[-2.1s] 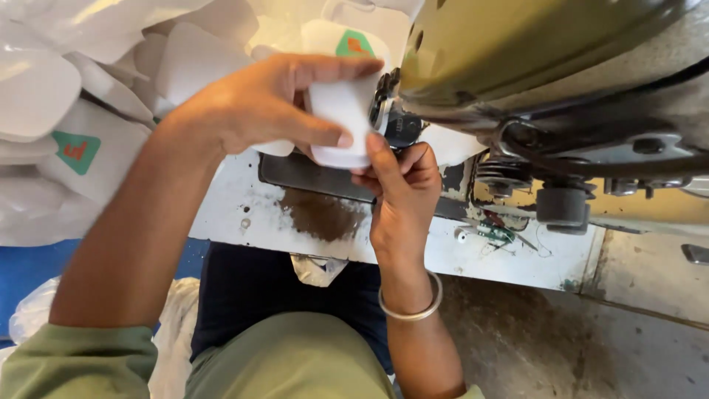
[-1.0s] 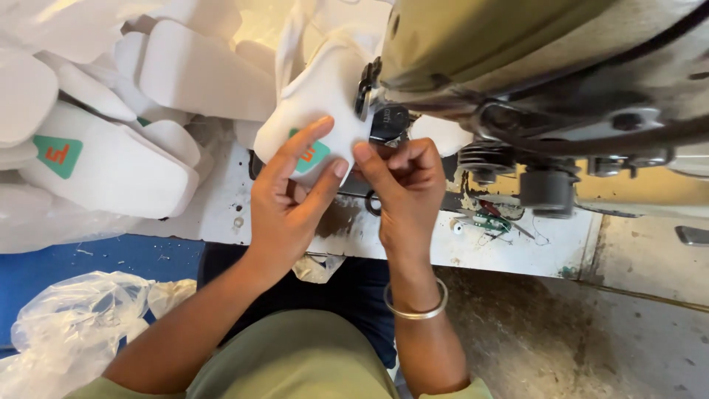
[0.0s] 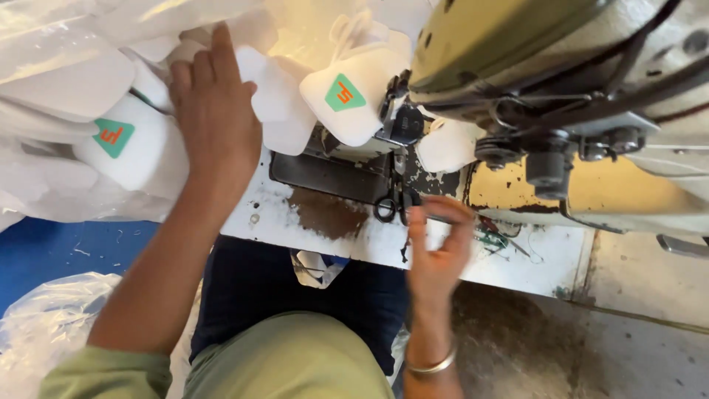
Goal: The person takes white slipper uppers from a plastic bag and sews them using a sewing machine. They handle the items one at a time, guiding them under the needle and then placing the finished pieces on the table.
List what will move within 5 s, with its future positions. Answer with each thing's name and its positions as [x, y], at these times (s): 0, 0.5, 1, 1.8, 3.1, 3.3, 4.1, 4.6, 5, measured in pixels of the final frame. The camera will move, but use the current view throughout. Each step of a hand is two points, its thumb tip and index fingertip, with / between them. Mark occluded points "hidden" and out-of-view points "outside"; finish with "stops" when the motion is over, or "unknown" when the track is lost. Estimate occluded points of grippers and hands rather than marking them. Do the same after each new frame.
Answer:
white slipper upper with green logo: hidden [322, 240] [303, 188] [303, 188] [350, 191] [344, 145] [350, 92] [360, 63] [329, 77]
left hand: [250, 99]/[222, 41] [294, 255]/[295, 248] [306, 195]/[311, 176] [309, 192]/[311, 173] [375, 255]/[384, 204] [385, 201]/[374, 136] [358, 152]/[371, 82] [363, 102]/[386, 46] [348, 113]/[335, 74]
right hand: [417, 211]/[434, 203] [349, 244]/[338, 227] [539, 183]/[531, 162] [591, 110]/[603, 112] [388, 208]/[388, 191] [389, 155]/[396, 143] [579, 189]/[595, 198] [386, 113]/[406, 139] [389, 113]/[411, 137]

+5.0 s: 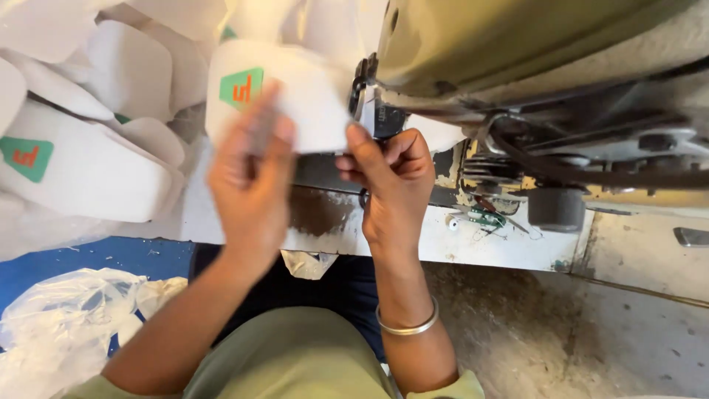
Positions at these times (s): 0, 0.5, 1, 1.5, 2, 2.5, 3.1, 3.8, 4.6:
white slipper upper with green logo: [282, 98] [304, 127] [303, 87] [307, 104] stops
white slipper upper with green logo: hidden hidden hidden hidden [292, 306] [338, 346] [346, 336] [311, 206] [260, 146]
left hand: [308, 146]/[287, 96] [328, 186]/[315, 151] [318, 125]/[321, 84] [252, 153]/[183, 105] [280, 302]/[278, 290] [323, 312]/[333, 286] [335, 318]/[349, 285] [357, 238]/[332, 168] [299, 198]/[308, 111]

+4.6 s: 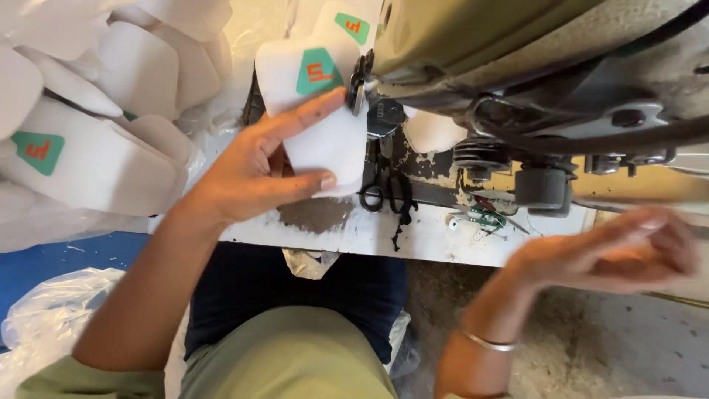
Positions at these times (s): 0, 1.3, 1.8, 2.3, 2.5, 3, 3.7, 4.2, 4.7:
white slipper upper with green logo: [316, 113] [310, 72] [341, 46] [331, 38] stops
small metal cover plate: hidden hidden [343, 112] [343, 112] [348, 112] [359, 113] [339, 226] [398, 155] [367, 143]
left hand: [326, 182]/[338, 98] [324, 111]/[316, 66] [354, 49]/[354, 15] [294, 74]/[287, 25] [369, 118]/[374, 57] [335, 127]/[357, 110] [333, 227]/[327, 219] [284, 210]/[273, 201] [285, 197]/[274, 188]
right hand: [610, 194]/[638, 213] [625, 215]/[647, 206] outside outside [502, 244]/[477, 237] [337, 234]/[345, 236] [335, 242]/[341, 229] [395, 173]/[395, 154] [364, 160]/[378, 137]

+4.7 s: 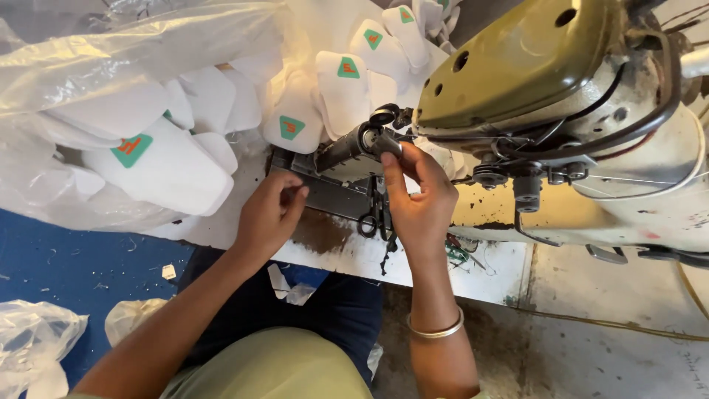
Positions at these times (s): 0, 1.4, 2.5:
small metal cover plate: [387, 147] [358, 203] [358, 203]
left hand: [306, 192]/[297, 185] [303, 196]/[303, 193] [287, 184]/[259, 159]
right hand: [389, 155]/[400, 140] [417, 167]/[450, 174] [398, 226]/[404, 220]

